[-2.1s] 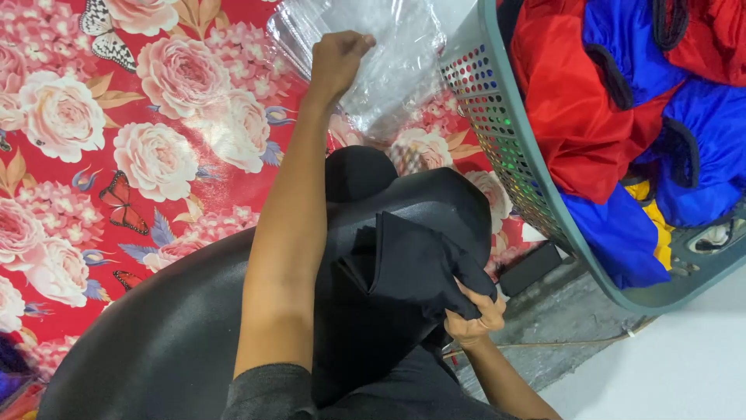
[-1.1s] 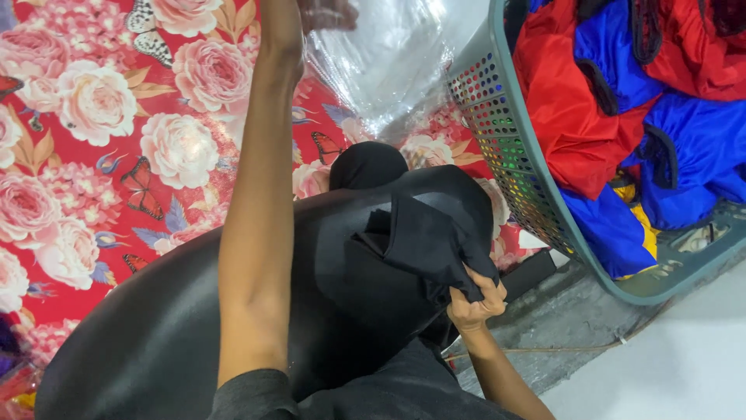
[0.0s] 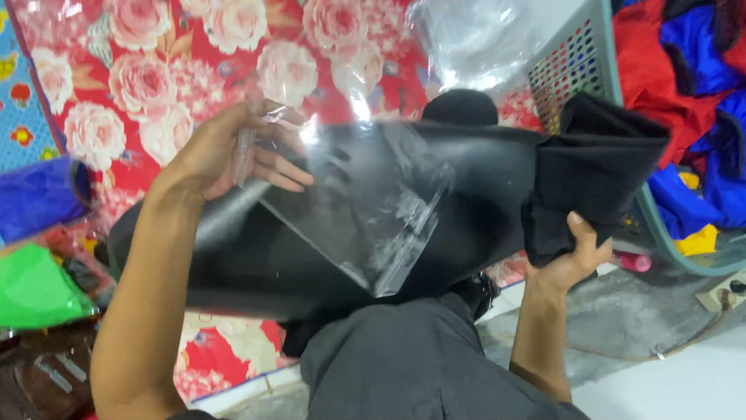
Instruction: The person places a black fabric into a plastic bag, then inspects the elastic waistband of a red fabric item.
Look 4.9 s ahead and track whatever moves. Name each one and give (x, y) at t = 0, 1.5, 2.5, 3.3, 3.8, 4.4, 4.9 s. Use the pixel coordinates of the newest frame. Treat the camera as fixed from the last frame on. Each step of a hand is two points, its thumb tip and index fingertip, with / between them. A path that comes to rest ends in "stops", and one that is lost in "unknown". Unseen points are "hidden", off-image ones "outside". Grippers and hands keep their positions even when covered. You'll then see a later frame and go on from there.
black fabric: (589, 175) (533, 244) (448, 247) (391, 284) (380, 282) (387, 276) (390, 285)
clear plastic bag: (344, 198) (269, 232) (260, 234) (249, 239) (245, 255) (245, 240) (246, 256)
left hand: (267, 120)/(300, 126) (329, 275)/(299, 243) (300, 260)/(295, 268) (303, 261)/(297, 265) (300, 282)/(296, 285) (298, 271)/(304, 272) (365, 319)/(315, 260)
right hand: (572, 219)/(597, 191) (529, 286)/(542, 263) (480, 264)/(486, 260) (430, 289)/(435, 284) (422, 291)/(423, 287) (434, 287)/(434, 285) (432, 295)/(431, 293)

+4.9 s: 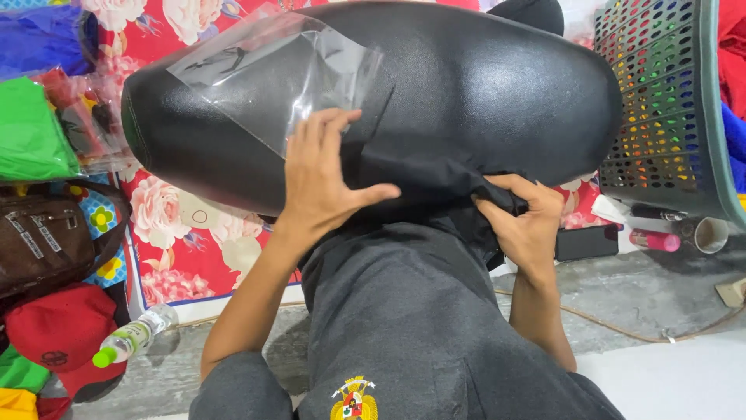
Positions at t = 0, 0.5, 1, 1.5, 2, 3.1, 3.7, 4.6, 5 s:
black fabric: (429, 173) (429, 174) (436, 170) (425, 174) (412, 175) (387, 158) (390, 149) (423, 162) (469, 164)
clear plastic bag: (283, 79) (284, 75) (283, 73) (289, 74) (286, 74) (269, 75) (265, 78) (337, 105) (385, 106)
left hand: (402, 190)/(357, 114) (366, 130)/(353, 112) (323, 130)/(332, 106) (326, 129)/(335, 125) (335, 128)/(341, 112) (301, 163)/(332, 105) (308, 166)/(334, 95) (355, 180)/(383, 102) (402, 171)/(421, 106)
right hand: (474, 191)/(475, 185) (478, 196)/(484, 189) (487, 187)/(497, 184) (476, 192)/(482, 187) (454, 185)/(464, 182) (435, 156)/(434, 152) (436, 155)/(438, 154) (457, 171)/(458, 164) (516, 180)/(516, 179)

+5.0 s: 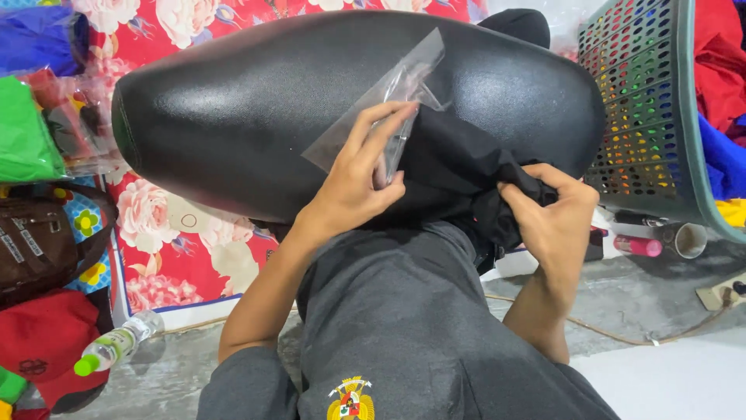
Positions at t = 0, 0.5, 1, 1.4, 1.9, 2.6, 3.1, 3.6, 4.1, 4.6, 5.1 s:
black fabric: (460, 169) (448, 167) (443, 167) (433, 163) (437, 162) (435, 161) (431, 158) (446, 155) (435, 155) (424, 167) (407, 161)
clear plastic bag: (379, 111) (335, 117) (321, 112) (313, 106) (329, 99) (326, 92) (326, 89) (331, 88) (323, 88) (317, 95) (313, 98)
left hand: (395, 175)/(414, 111) (346, 114)/(332, 75) (296, 87)/(245, 70) (411, 150)/(373, 82) (426, 136)/(429, 120) (428, 118)/(431, 98) (434, 128)/(442, 101) (430, 144)/(430, 108) (418, 156)/(419, 112) (429, 176)/(409, 116) (445, 241)/(426, 188)
right hand: (506, 185)/(506, 184) (494, 183)/(492, 181) (485, 180)/(483, 175) (470, 176)/(466, 168) (464, 180)/(464, 171) (463, 169)/(460, 143) (444, 177)/(452, 141) (497, 175)/(508, 143) (436, 183)/(467, 135) (457, 173)/(465, 148) (440, 172)/(449, 153)

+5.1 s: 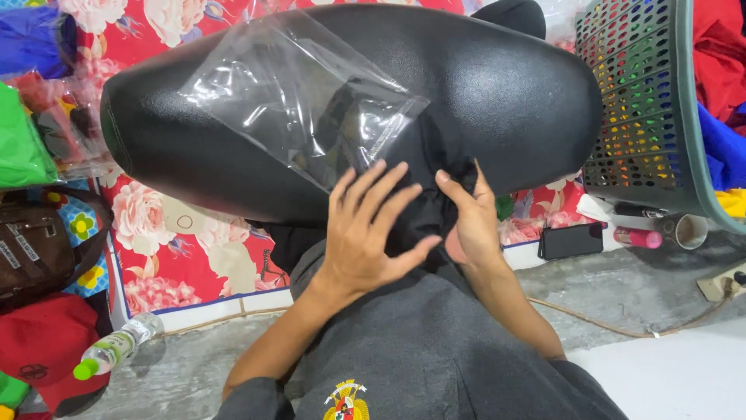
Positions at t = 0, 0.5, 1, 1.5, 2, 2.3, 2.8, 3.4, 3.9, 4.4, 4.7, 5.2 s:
black fabric: (402, 157) (358, 172) (364, 172) (375, 159) (359, 161) (343, 157) (342, 163) (347, 161) (360, 158) (364, 159) (364, 160) (370, 143)
clear plastic bag: (303, 96) (249, 108) (255, 106) (298, 90) (297, 94) (291, 94) (311, 90) (321, 87) (330, 86) (336, 86) (330, 85) (307, 80)
left hand: (441, 239)/(421, 186) (343, 183)/(335, 144) (370, 150)/(380, 124) (427, 155)/(426, 115) (382, 207)/(347, 177) (348, 195)/(331, 180) (342, 193)/(321, 178) (350, 190)/(329, 176) (357, 191)/(338, 176) (363, 191)/(343, 178) (362, 191)/(344, 176) (375, 175)/(348, 157)
right hand: (435, 169)/(444, 149) (389, 179)/(390, 164) (389, 178)/(390, 149) (418, 167)/(419, 145) (398, 171)/(409, 170) (396, 156)/(393, 146) (389, 164)/(391, 141) (379, 169)/(384, 148) (383, 167)/(391, 138) (386, 151)/(395, 126) (394, 147)/(397, 136) (386, 202)/(396, 165)

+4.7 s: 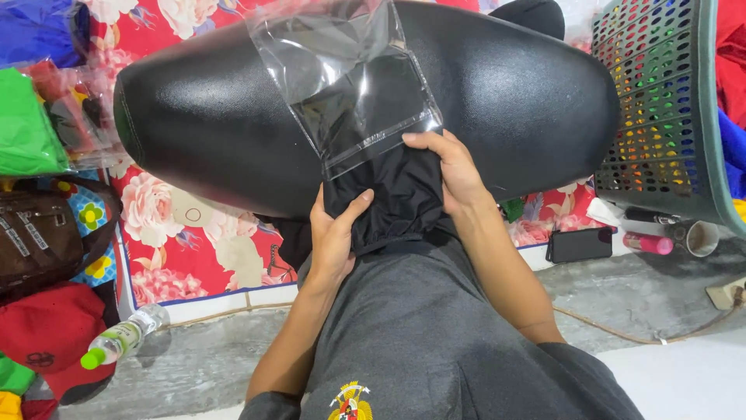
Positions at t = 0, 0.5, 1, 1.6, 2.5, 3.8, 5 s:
black fabric: (379, 157) (386, 141) (392, 136) (396, 140) (400, 135) (412, 134) (393, 135)
clear plastic bag: (347, 82) (325, 76) (315, 75) (313, 80) (327, 72) (341, 69) (331, 71)
left hand: (377, 190)/(359, 173) (391, 174)/(363, 154) (357, 170)/(372, 168) (379, 200)/(373, 184) (367, 192)/(372, 183) (370, 191)/(369, 178) (395, 185)/(357, 174)
right hand: (409, 145)/(412, 134) (401, 201)/(411, 164) (417, 164)/(415, 148) (417, 172)/(418, 155) (421, 163)/(418, 145) (417, 168)/(423, 142) (425, 162)/(412, 149)

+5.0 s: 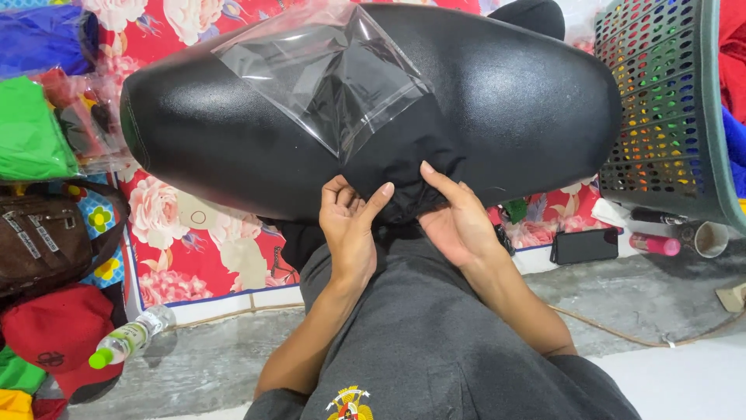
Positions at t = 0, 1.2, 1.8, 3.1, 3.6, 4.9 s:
black fabric: (390, 138) (383, 137) (388, 129) (378, 123) (371, 129) (362, 136)
clear plastic bag: (329, 76) (328, 75) (321, 76) (297, 80) stops
left hand: (393, 187)/(355, 177) (391, 194)/(340, 182) (349, 159)/(350, 168) (325, 163)/(322, 167) (311, 169)/(310, 172) (322, 179)/(296, 172)
right hand: (422, 165)/(410, 152) (408, 179)/(405, 169) (415, 159)/(423, 140) (407, 150)/(411, 132) (404, 158)/(410, 130) (374, 204)/(393, 151)

